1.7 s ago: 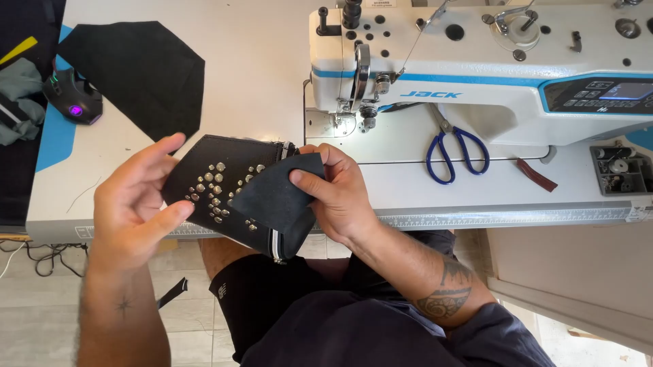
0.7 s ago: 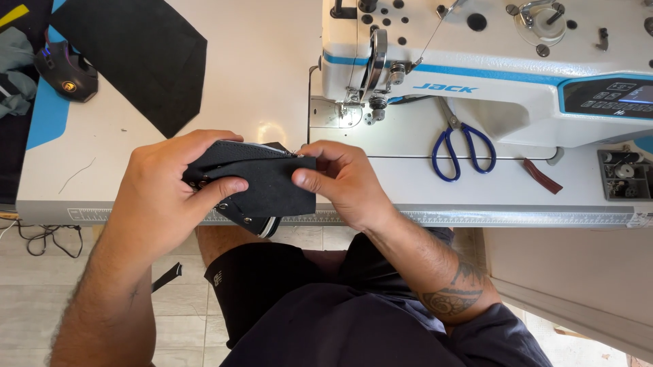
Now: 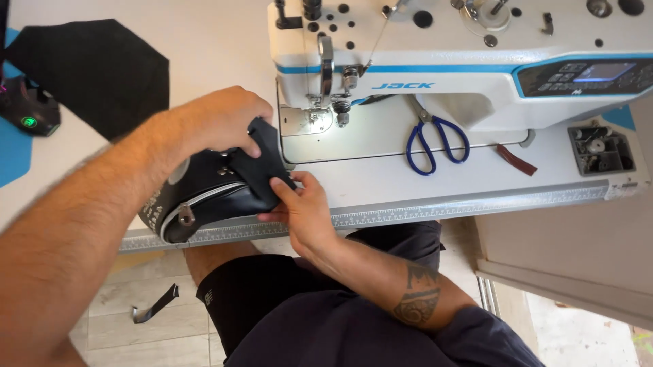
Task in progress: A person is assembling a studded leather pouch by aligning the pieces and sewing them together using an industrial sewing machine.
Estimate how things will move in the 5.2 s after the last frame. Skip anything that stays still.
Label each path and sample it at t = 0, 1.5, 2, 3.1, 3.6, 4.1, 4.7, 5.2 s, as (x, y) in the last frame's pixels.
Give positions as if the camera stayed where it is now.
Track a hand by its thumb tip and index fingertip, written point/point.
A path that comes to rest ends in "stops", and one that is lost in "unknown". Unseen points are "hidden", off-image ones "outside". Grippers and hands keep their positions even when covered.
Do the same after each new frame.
studded black leather pouch: (199, 189) (222, 185) (216, 156) (216, 155) (221, 144) (222, 136) stops
small dark leather piece: (263, 163) (284, 144) (297, 159) (293, 159) (295, 160) (298, 151) (301, 150) (303, 150)
left hand: (256, 163)/(266, 130) (277, 144)/(283, 135) (289, 182)/(294, 152) (289, 189)/(289, 167) (288, 185)/(289, 146) (292, 176)/(289, 143) (295, 176)/(291, 142) (298, 179)/(294, 138)
right hand: (276, 179)/(281, 179) (289, 175)/(287, 162) (333, 159)/(322, 158) (319, 183)/(301, 154) (321, 181)/(304, 153) (322, 182)/(308, 147) (323, 183)/(311, 147) (329, 172)/(320, 168)

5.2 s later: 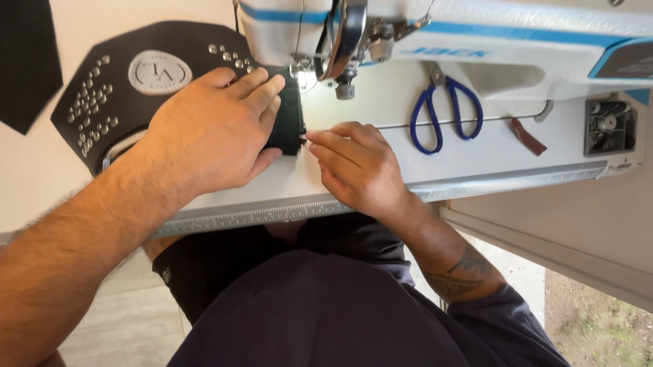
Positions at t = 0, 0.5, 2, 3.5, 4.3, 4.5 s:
small dark leather piece: (285, 114) (283, 101) (265, 94) (273, 93) (269, 92) (268, 90)
left hand: (279, 155)/(271, 94) (278, 147)/(288, 113) (279, 140)/(286, 119) (286, 134)/(284, 137) (278, 129)/(283, 130) (277, 129)/(282, 128)
right hand: (324, 153)/(312, 148) (313, 158)/(302, 144) (303, 155)/(294, 101) (311, 165)/(296, 152) (309, 142)/(304, 117) (309, 142)/(302, 115)

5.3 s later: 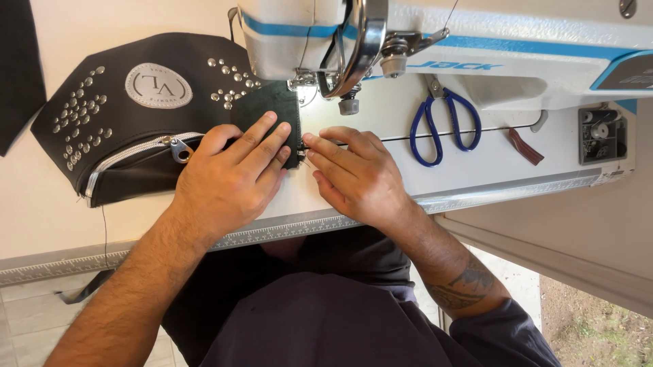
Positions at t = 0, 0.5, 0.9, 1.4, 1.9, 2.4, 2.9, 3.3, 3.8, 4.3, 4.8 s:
left hand: (287, 155)/(283, 154) (286, 156)/(283, 151) (284, 154)/(282, 154) (288, 159)/(285, 152) (286, 161)/(284, 152) (284, 169)/(293, 152) (280, 159)/(293, 146) (281, 160)/(293, 147) (282, 163)/(292, 150) (285, 166)/(291, 154) (284, 159)/(292, 147)
right hand: (315, 165)/(308, 154) (304, 170)/(294, 137) (394, 199)/(385, 174) (404, 172)/(395, 141) (408, 168)/(406, 130) (323, 165)/(329, 133) (311, 152)/(327, 113) (308, 147)/(326, 107) (309, 148)/(327, 109) (313, 152)/(329, 115) (314, 151)/(328, 116)

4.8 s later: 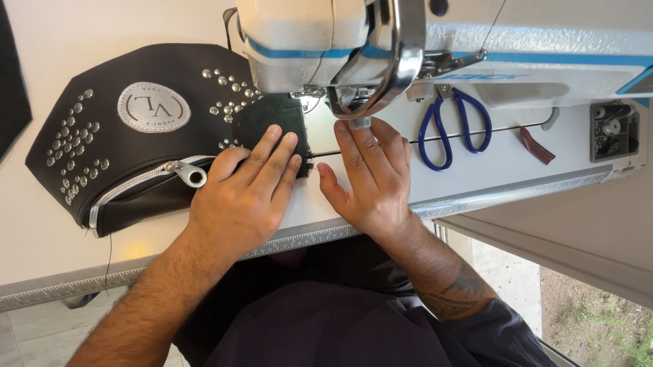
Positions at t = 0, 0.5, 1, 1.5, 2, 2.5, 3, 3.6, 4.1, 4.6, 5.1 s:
studded black leather pouch: (157, 138) (156, 130) (155, 130) (158, 131) (157, 122) (153, 109) (149, 97) (146, 83) (145, 78) (143, 77) (141, 73)
small dark leather piece: (271, 122) (273, 115) (272, 113) (272, 120) (271, 113) (268, 103) (263, 96) (288, 108) (295, 113) (291, 107) (291, 107)
left hand: (291, 171)/(298, 158) (290, 154)/(297, 150) (293, 152)/(292, 154) (290, 157)/(292, 162) (291, 154)/(291, 152) (285, 140)/(284, 147) (283, 131)/(281, 137) (274, 120)/(281, 119) (288, 113)/(282, 121) (279, 127)/(283, 131) (275, 125)/(280, 126)
right hand: (322, 161)/(337, 125) (335, 152)/(333, 139) (329, 179)/(309, 173) (332, 174)/(308, 161) (336, 162)/(307, 153) (332, 152)/(303, 144) (334, 148)/(302, 136) (332, 141)/(299, 126) (341, 152)/(308, 137) (303, 166)/(295, 135) (300, 167)/(295, 131)

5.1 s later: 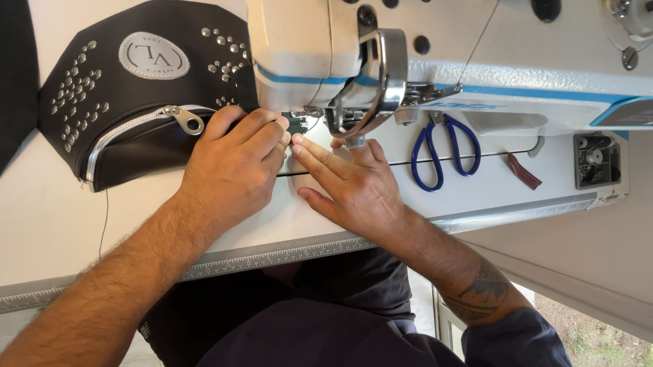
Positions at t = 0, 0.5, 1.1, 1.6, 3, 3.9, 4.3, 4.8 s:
studded black leather pouch: (154, 88) (154, 84) (152, 81) (151, 76) (151, 80) (149, 76) (150, 76) (149, 70)
left hand: (276, 140)/(280, 142) (274, 134)/(279, 137) (275, 130)/(276, 141) (265, 128)/(279, 128) (274, 126)/(276, 135) (268, 123)/(276, 130) (268, 126)/(279, 130) (264, 123)/(279, 124)
right hand: (298, 181)/(294, 147) (298, 177)/(295, 142) (313, 182)/(317, 151) (328, 174)/(337, 139) (324, 169)/(335, 136) (325, 165)/(337, 135) (332, 166)/(341, 138) (331, 167)/(338, 139)

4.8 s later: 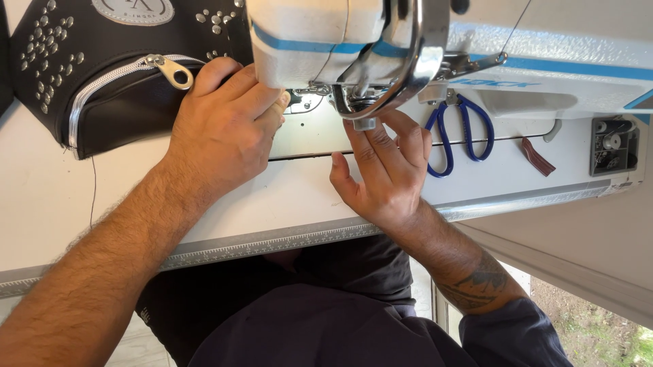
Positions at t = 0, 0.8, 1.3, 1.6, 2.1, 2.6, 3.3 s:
left hand: (265, 101)/(280, 102) (263, 95)/(275, 99) (265, 94)/(276, 101) (264, 94)/(274, 99) (268, 91)/(275, 97) (264, 93)/(277, 97) (266, 88)/(270, 98)

